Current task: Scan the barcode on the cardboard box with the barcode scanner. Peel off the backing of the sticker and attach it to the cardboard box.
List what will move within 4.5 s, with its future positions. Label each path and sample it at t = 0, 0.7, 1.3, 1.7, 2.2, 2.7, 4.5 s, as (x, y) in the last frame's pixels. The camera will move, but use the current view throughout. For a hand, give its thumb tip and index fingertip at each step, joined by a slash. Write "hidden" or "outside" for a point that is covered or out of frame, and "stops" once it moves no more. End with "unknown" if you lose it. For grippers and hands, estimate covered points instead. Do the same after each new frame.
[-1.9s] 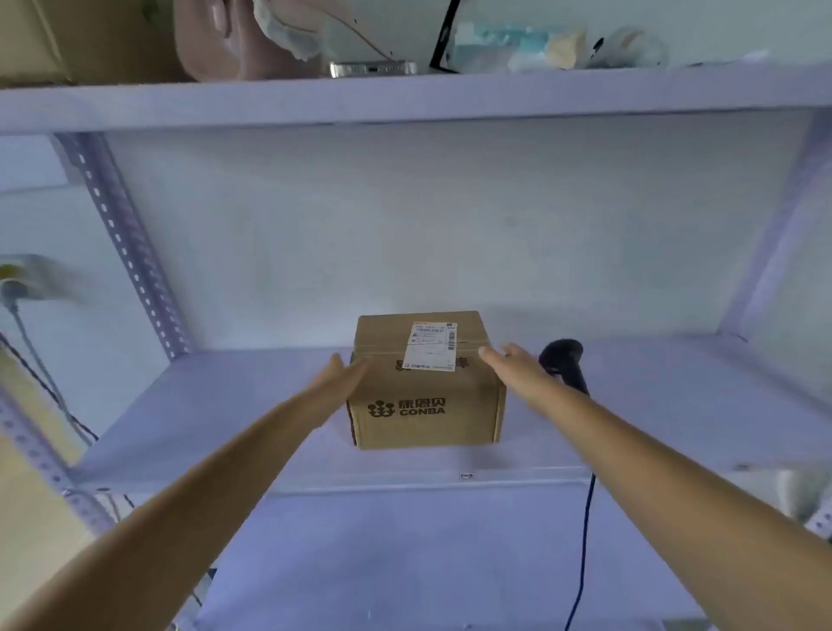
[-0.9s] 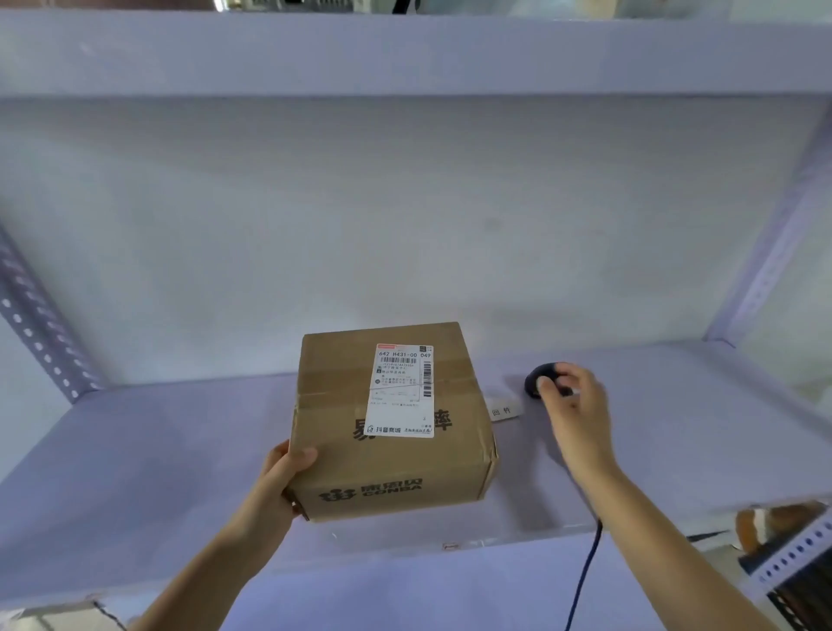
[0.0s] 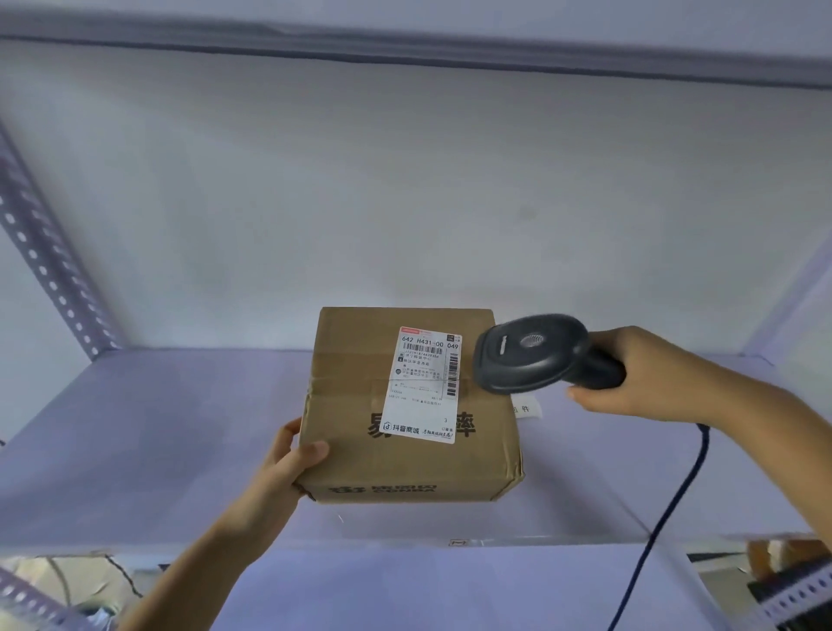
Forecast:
black barcode scanner: (553, 355) (518, 370) (514, 369) (568, 336) (587, 400) (587, 402) (583, 396)
left hand: (324, 448)/(332, 420) (325, 451)/(329, 418) (324, 453)/(330, 418) (326, 451)/(332, 418) (323, 453)/(333, 418) (324, 453)/(334, 420) (329, 425)/(345, 423)
right hand: (567, 391)/(560, 386) (551, 396)/(542, 399) (552, 394)/(537, 397) (572, 373)/(564, 363) (580, 418)/(585, 411) (581, 421)/(588, 413) (521, 404)/(517, 410)

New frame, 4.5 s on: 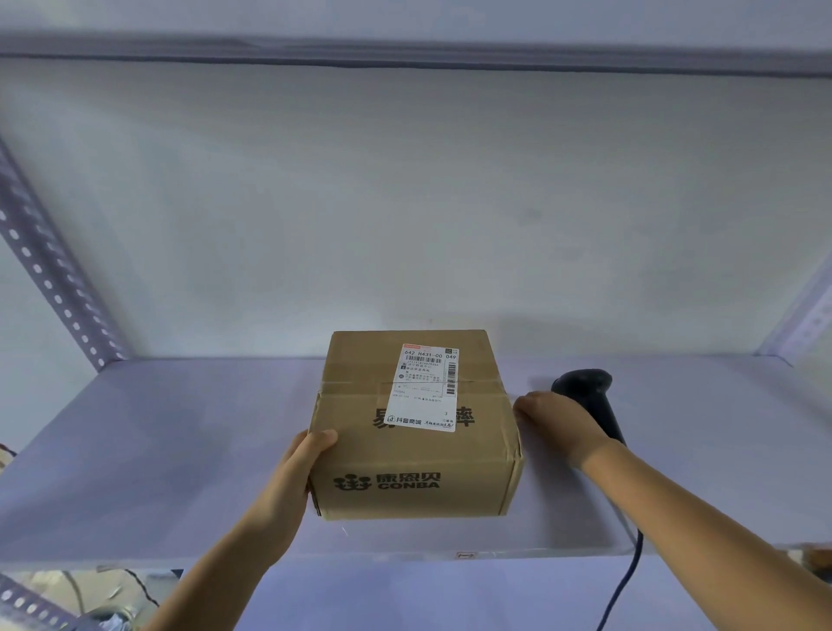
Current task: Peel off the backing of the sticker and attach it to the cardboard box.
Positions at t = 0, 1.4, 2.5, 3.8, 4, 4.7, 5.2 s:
white sticker with Chinese characters: hidden (454, 416) (448, 425) (425, 422) (434, 378) (443, 387) (407, 393)
white sticker backing paper: hidden hidden hidden (410, 457) (349, 423) (255, 486) (255, 486)
left hand: (331, 438)/(348, 434) (416, 425)/(444, 450) (406, 441)/(418, 468) (391, 454)/(399, 465) (298, 448)/(302, 468) (224, 464)/(226, 469) (392, 401)/(422, 425)
right hand: (527, 410)/(523, 416) (456, 417)/(436, 398) (448, 431)/(432, 413) (435, 409)/(443, 441) (491, 362)/(485, 387) (494, 376)/(483, 401) (433, 387)/(436, 404)

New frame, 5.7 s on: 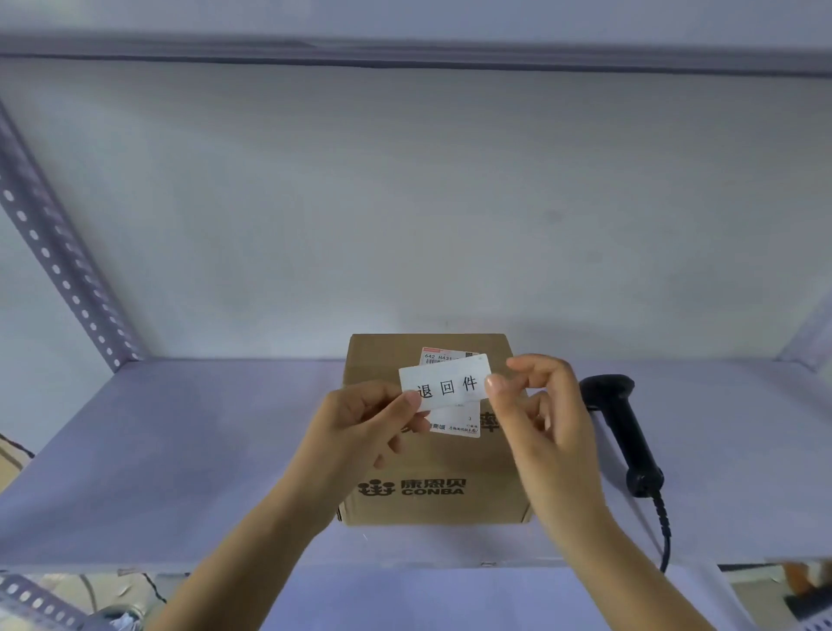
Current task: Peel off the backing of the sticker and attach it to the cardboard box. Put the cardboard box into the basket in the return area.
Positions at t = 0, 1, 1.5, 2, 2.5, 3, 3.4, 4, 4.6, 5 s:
brown cardboard box: (433, 427) (433, 427) (433, 427) (433, 427) (433, 427) (438, 428) (440, 424) (398, 510) outside hidden
white sticker with Chinese characters: (446, 383) (438, 337) (438, 338) (436, 339) (433, 341) (432, 341) (435, 324) (419, 364) outside hidden
left hand: (413, 391)/(430, 414) (413, 325)/(396, 342) (412, 328)/(397, 344) (433, 357)/(434, 324) (422, 371)/(402, 339) (417, 477)/(377, 365) (418, 508)/(361, 356) outside/(294, 428) outside unknown
right hand: (486, 381)/(498, 371) (459, 331)/(461, 345) (457, 333)/(464, 346) (443, 352)/(438, 324) (450, 368)/(456, 330) (482, 474)/(512, 362) (475, 494)/(508, 359) (443, 625)/(543, 432) outside unknown

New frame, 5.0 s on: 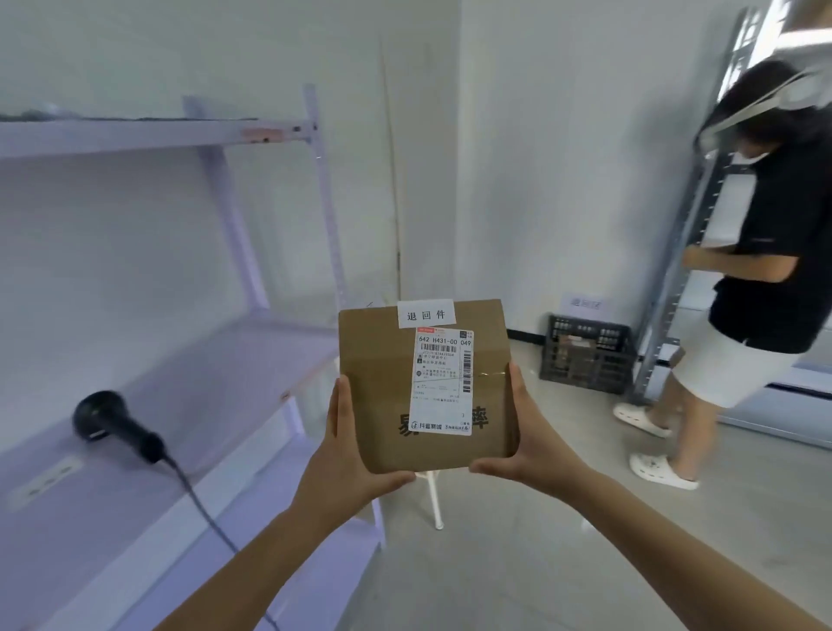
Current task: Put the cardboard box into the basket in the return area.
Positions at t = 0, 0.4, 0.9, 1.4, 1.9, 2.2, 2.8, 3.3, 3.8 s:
brown cardboard box: (426, 386) (532, 343) (516, 333) (464, 294) (445, 297) (444, 308) (425, 363) (418, 387) (415, 392)
white sticker with Chinese characters: (426, 314) (536, 280) (514, 279) (455, 254) (432, 265) (428, 280) (408, 337) (400, 364) (396, 369)
left hand: (420, 474)/(338, 368) (544, 408)/(469, 328) (535, 381)/(466, 322) (485, 321)/(427, 290) (473, 306)/(423, 300) (468, 310)/(426, 310) (432, 370)/(409, 369) (426, 396)/(403, 397) (423, 400)/(400, 401)
right hand: (465, 465)/(506, 349) (577, 397)/(602, 308) (561, 371)/(568, 298) (501, 311)/(491, 263) (480, 299)/(460, 265) (477, 304)/(449, 278) (445, 343)/(432, 337) (437, 367)/(425, 362) (434, 372)/(421, 365)

